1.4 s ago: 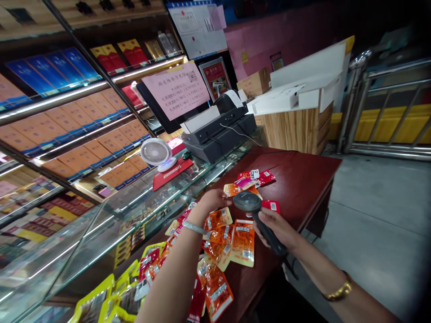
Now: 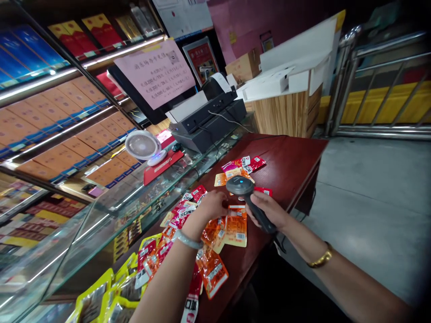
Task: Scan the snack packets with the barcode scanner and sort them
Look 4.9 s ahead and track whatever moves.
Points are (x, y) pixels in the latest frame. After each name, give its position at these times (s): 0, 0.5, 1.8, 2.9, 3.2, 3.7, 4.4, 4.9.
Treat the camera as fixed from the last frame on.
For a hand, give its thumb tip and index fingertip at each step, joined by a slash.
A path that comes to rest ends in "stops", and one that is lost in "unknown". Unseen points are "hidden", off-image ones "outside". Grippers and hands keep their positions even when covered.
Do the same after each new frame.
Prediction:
black handheld barcode scanner: (249, 199) (248, 200) (262, 224) (260, 229) (261, 229) (263, 221) (260, 199) (258, 193)
orange snack packet: (236, 225) (236, 225) (219, 190) (233, 183) (233, 183) (233, 183) hidden hidden
orange snack packet: hidden (210, 217) (210, 217) (215, 220) (221, 220) (223, 206) (227, 175) (221, 178)
left hand: (234, 213)/(227, 201) (216, 193)/(214, 190) (208, 179)/(204, 180) (222, 209)/(212, 204) (229, 223)/(216, 217) (225, 215)/(218, 207) (247, 186)/(228, 171) (209, 186)/(197, 185)
right hand: (250, 196)/(245, 200) (250, 197)/(243, 202) (263, 221)/(261, 230) (260, 230)/(261, 236) (261, 229)/(259, 233) (267, 219)/(263, 230) (261, 191)/(252, 198) (258, 187)/(253, 195)

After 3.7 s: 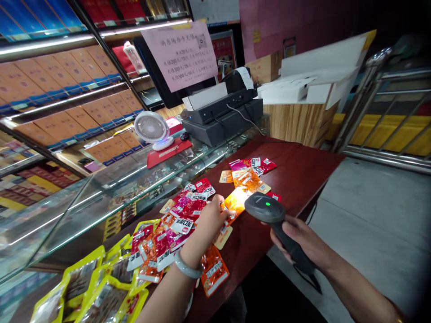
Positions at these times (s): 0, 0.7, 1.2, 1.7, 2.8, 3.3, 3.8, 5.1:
black handheld barcode scanner: (275, 224) (273, 201) (270, 195) (264, 204) (255, 206) stops
orange snack packet: (236, 202) (242, 171) (241, 173) (241, 173) (241, 173) hidden hidden hidden
red and white snack packet: (205, 188) (205, 188) (204, 189) (210, 183) (234, 180) (234, 180) hidden hidden
red and white snack packet: hidden hidden hidden (215, 194) (210, 188) (219, 186) (238, 182) (238, 182)
orange snack packet: hidden hidden (213, 211) (213, 211) (213, 211) (213, 211) (213, 211) (218, 186)
left hand: (229, 211)/(223, 203) (253, 187)/(236, 169) (215, 181)/(202, 177) (208, 177)/(209, 177) (214, 191)/(203, 189) unknown
right hand: (282, 223)/(273, 233) (276, 193)/(263, 199) (272, 189)/(263, 196) (264, 199)/(254, 203) (256, 200)/(247, 206) stops

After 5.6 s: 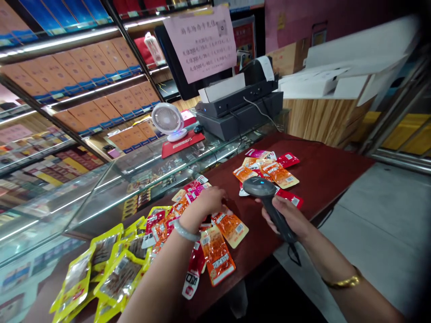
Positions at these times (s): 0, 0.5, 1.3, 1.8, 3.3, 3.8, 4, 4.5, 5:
black handheld barcode scanner: (268, 203) (268, 204) (268, 204) (268, 207) (276, 257) (290, 250) (290, 254) (273, 263) (266, 262)
orange snack packet: (230, 227) (232, 194) (239, 180) (253, 180) stops
orange snack packet: (218, 255) (218, 255) (218, 255) (218, 255) (230, 228) (247, 209) stops
red and white snack packet: (194, 269) (194, 269) (194, 269) (194, 269) (194, 269) (194, 269) (179, 275) (199, 249) (203, 237)
left hand: (231, 213)/(229, 200) (223, 196)/(216, 190) (232, 185)/(228, 179) (213, 246)/(203, 230) (234, 245)/(219, 231) (245, 226)/(238, 200) (222, 242)/(211, 229) (202, 264)/(187, 258) (205, 249)/(197, 237)
right hand: (271, 198)/(257, 202) (272, 198)/(257, 202) (269, 198)/(256, 202) (273, 202)/(259, 205) (282, 263)/(278, 269) (294, 254)/(288, 266) (292, 256)/(288, 270) (274, 266)/(274, 275) (270, 266)/(268, 273)

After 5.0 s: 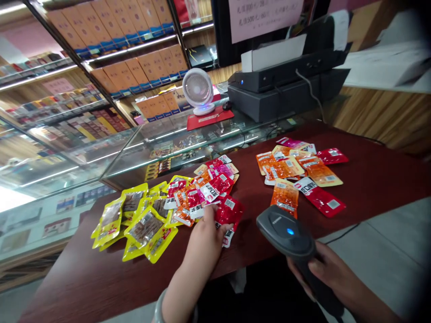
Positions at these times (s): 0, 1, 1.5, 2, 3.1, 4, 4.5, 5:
black handheld barcode scanner: (297, 254) (306, 243) (290, 254) (301, 241) (274, 208) (275, 193) (268, 192) (283, 171)
red and white snack packet: (228, 213) (292, 189) (292, 189) (292, 189) (292, 189) hidden hidden hidden
orange snack packet: hidden (222, 222) (239, 203) (267, 176) (272, 158) (272, 158) (272, 158) hidden
red and white snack packet: hidden (216, 187) (216, 187) (216, 187) (232, 185) (255, 186) stops
magenta snack packet: hidden (222, 167) (222, 167) (222, 167) (222, 167) (224, 168) (245, 158) (252, 163)
left hand: (224, 224)/(216, 211) (218, 237)/(206, 226) (226, 204)/(224, 204) (253, 181)/(252, 178) (228, 190)/(221, 183) (222, 169)/(218, 163) (240, 158)/(237, 159) (252, 158)/(250, 159)
right hand: (306, 260)/(294, 264) (313, 246)/(300, 254) (302, 261)/(284, 259) (310, 244)/(296, 251) (279, 205)/(271, 213) (276, 187)/(270, 195) (269, 187)/(264, 194) (285, 165)/(283, 181)

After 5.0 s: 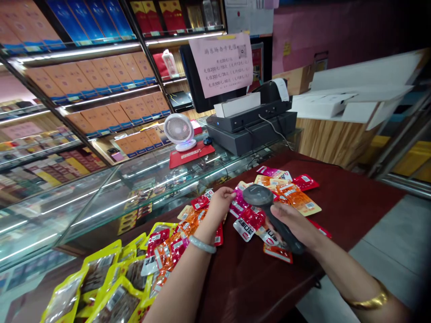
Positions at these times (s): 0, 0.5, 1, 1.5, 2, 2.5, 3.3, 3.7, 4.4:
black handheld barcode scanner: (269, 211) (270, 214) (276, 222) (278, 229) (284, 230) (278, 235) (262, 247) (267, 250) (273, 250)
magenta snack packet: (239, 203) (249, 210) (249, 210) hidden hidden hidden hidden hidden hidden
red and white snack packet: (204, 199) (208, 198) (211, 200) (251, 193) (263, 210) (263, 210) (263, 210) (263, 210) hidden
orange snack packet: hidden hidden hidden hidden (191, 231) (191, 231) (223, 217) (231, 215) (268, 201)
left hand: (239, 195)/(238, 195) (211, 203)/(204, 200) (210, 198)/(207, 197) (246, 185)/(240, 192) (246, 200)/(244, 192) (198, 219)/(189, 212) (219, 206)/(218, 215) (227, 203)/(231, 212) (203, 207)/(199, 203)
right hand: (269, 206)/(271, 220) (270, 210)/(273, 223) (275, 220)/(275, 229) (279, 225)/(274, 231) (283, 226)/(282, 235) (277, 233)/(273, 239) (265, 247)/(258, 247) (270, 249)/(264, 253) (275, 247)/(269, 251)

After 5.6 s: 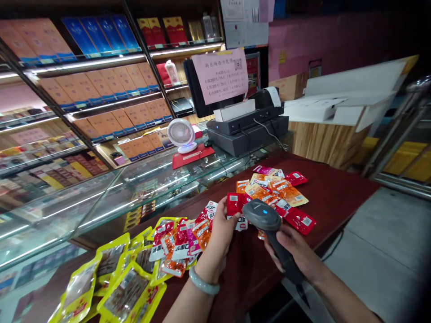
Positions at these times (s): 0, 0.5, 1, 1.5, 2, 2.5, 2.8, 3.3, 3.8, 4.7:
black handheld barcode scanner: (271, 233) (274, 233) (272, 236) (269, 240) (248, 242) stops
red snack packet: (237, 204) (243, 197) (244, 198) (244, 198) (244, 198) (244, 198) (244, 198) (244, 198) (244, 198) hidden
red and white snack packet: hidden hidden (218, 215) (218, 213) (214, 207) (214, 202) (213, 207) (226, 187) stops
red and white snack packet: hidden hidden hidden hidden hidden hidden hidden (212, 208) (220, 205) (236, 200)
left hand: (243, 213)/(231, 196) (250, 205)/(238, 190) (223, 221)/(207, 216) (219, 218)/(210, 212) (207, 207)/(205, 209) (208, 205)/(207, 206) (215, 211)/(215, 203) (210, 218)/(200, 206) unknown
right hand: (275, 231)/(265, 237) (279, 232)/(268, 239) (276, 235)/(266, 241) (272, 240)/(268, 248) (250, 241)/(248, 248) (248, 244)/(244, 249) (250, 243)/(245, 248) stops

